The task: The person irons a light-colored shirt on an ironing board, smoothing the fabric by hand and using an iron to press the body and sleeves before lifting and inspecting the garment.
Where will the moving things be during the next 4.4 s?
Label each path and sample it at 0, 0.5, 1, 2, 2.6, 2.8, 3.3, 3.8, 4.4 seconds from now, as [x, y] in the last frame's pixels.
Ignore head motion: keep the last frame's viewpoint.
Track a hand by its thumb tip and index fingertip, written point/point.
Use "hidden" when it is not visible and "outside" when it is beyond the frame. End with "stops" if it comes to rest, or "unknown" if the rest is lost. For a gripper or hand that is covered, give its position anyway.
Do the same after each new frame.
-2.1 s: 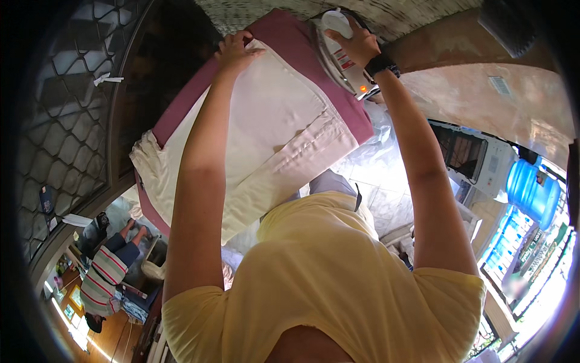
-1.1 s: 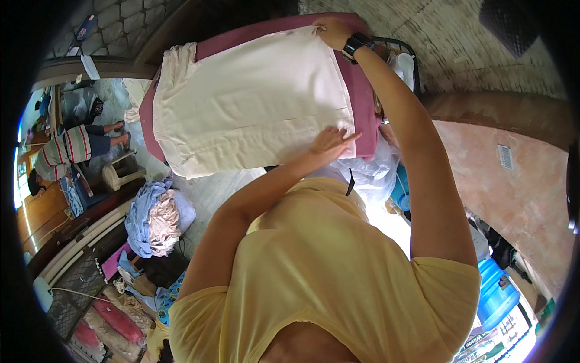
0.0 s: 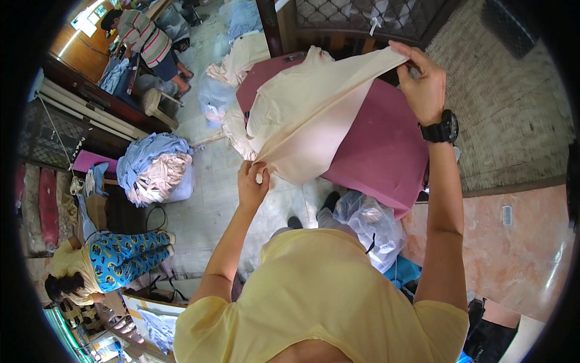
cream shirt: [313, 113] [325, 132] [333, 220] [345, 134] [342, 147] [340, 152] [327, 144] [328, 138] [345, 146]
left hand: [262, 172]/[264, 166] [180, 173]/[180, 167] [169, 195]/[165, 187] [280, 59]/[277, 63] [280, 79]/[271, 78] [293, 81]/[285, 71] [396, 166]/[405, 154] [412, 146]/[416, 140] [285, 83]/[279, 86]
right hand: [400, 62]/[394, 43] [511, 136]/[513, 125] [557, 243]/[561, 238] [438, 137]/[440, 140] [420, 131]/[427, 135] [413, 181]/[417, 185] [375, 216]/[375, 216] [412, 158]/[420, 163] [423, 149]/[427, 152]

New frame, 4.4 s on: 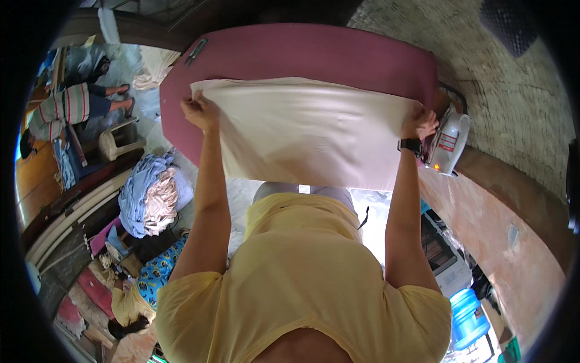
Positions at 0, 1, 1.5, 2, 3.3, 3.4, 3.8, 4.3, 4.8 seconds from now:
cream shirt: [310, 134] [306, 132] [306, 132] [296, 135] [282, 136] [281, 137] [277, 139] [269, 138] [261, 141]
white electric iron: [448, 142] [447, 139] [392, 134] [367, 99] [278, 88] [279, 88] [244, 92] [215, 92] [204, 95]
left hand: [201, 91]/[198, 96] [395, 141]/[406, 125] [249, 95]/[244, 89] [198, 92]/[197, 98] [201, 88]/[198, 96] [201, 88]/[198, 96] [201, 88]/[196, 94] [202, 90]/[201, 90] [211, 121]/[201, 124]
right hand: [416, 104]/[422, 105] [461, 126]/[455, 138] [388, 135]/[405, 134] [368, 106]/[382, 91] [280, 94]/[299, 80] [279, 94]/[299, 81] [245, 99]/[262, 79] [212, 98]/[232, 77] [203, 101]/[223, 82]

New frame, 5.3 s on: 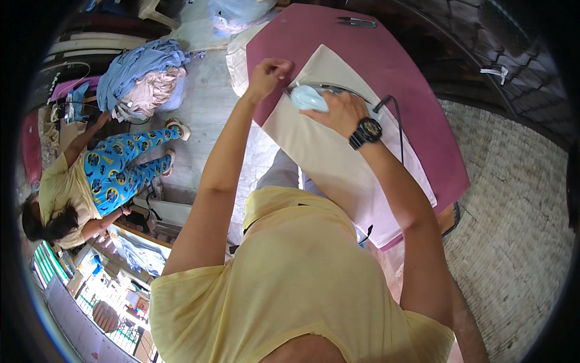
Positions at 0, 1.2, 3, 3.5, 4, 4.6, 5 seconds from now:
white electric iron: [319, 100] [329, 145] [377, 182] [420, 201] [399, 230] [420, 210] [387, 241]
left hand: [292, 66]/[286, 68] [273, 99]/[275, 85] [390, 155]/[399, 148] [390, 190]/[410, 185] [396, 191]/[411, 189] [402, 186]/[418, 183] [322, 116]/[320, 100]
right hand: [305, 113]/[326, 101] [311, 159]/[332, 152] [370, 183]/[374, 193] [432, 195]/[427, 203] [405, 228]/[403, 234] [427, 207]/[424, 208] [379, 243]/[386, 240]

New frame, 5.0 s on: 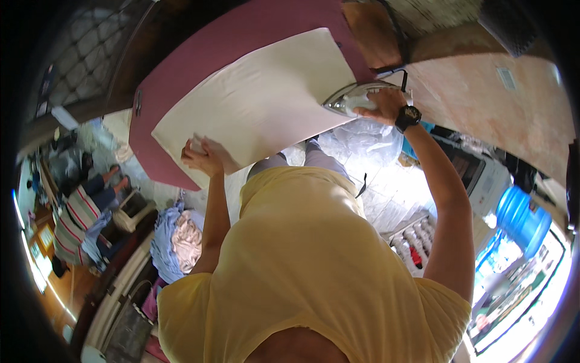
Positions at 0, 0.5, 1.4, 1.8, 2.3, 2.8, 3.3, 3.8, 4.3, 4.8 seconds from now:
cream shirt: [261, 102] [250, 112] [255, 120] [263, 116] [269, 114] [269, 114] [269, 114] [269, 114] [269, 114] [266, 105]
white electric iron: [361, 100] [286, 96] [184, 114] [192, 101] [211, 97] [261, 72] [341, 94] [341, 79] [382, 34] [384, 37]
left hand: [203, 140]/[188, 140] [193, 169]/[191, 178] [164, 139]/[157, 144] [163, 130]/[164, 136] [195, 117]/[186, 112] [228, 92]/[216, 79] [262, 79]/[250, 64] [257, 80]/[247, 64] [179, 116]/[169, 106] [171, 130]/[154, 132]
right hand: [352, 113]/[366, 99] [280, 109]/[296, 87] [179, 130]/[188, 106] [192, 112]/[192, 88] [195, 109]/[212, 89] [248, 72]/[273, 64] [330, 93]/[351, 96] [334, 76]/[349, 76] [372, 14]/[391, 24] [376, 23]/[398, 24]

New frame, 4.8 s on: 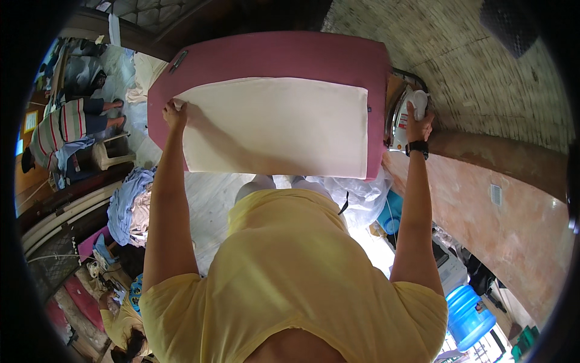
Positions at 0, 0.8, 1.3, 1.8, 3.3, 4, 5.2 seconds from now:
cream shirt: [276, 127] [262, 135] [228, 165] [213, 245] [263, 124] [247, 125] [236, 127]
left hand: [185, 105]/[171, 98] [140, 164]/[142, 160] [54, 132]/[55, 120] unknown
right hand: [407, 103]/[425, 111] [378, 133]/[382, 133] [489, 74]/[493, 62] unknown

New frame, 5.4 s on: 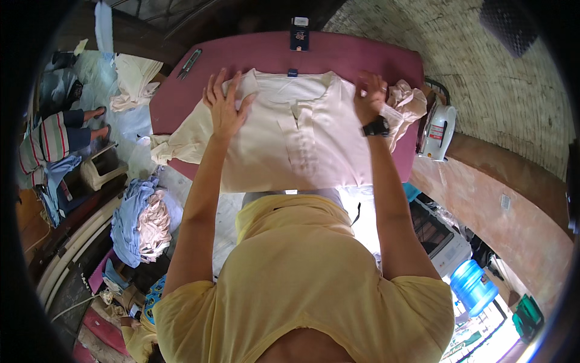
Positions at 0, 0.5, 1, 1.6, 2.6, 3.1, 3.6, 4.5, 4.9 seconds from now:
cream shirt: [295, 141] [318, 139] [298, 135] [288, 137] [297, 136] [298, 138] [297, 137] [301, 136] [297, 130]
left hand: [253, 93]/[243, 74] [341, 78]/[344, 66] [247, 72]/[236, 65] [205, 105]/[196, 104] [283, 101]/[283, 87] [273, 82]/[273, 74] [272, 71]/[269, 60] [305, 104]/[305, 90] [354, 120]/[365, 102]
right hand: [357, 81]/[360, 74] [377, 97]/[384, 95] [335, 77]/[343, 69] [255, 79]/[262, 76] [335, 73]/[345, 67] [333, 75]/[341, 70] [331, 68]/[336, 64] [346, 74]/[351, 70] [375, 95]/[380, 90]

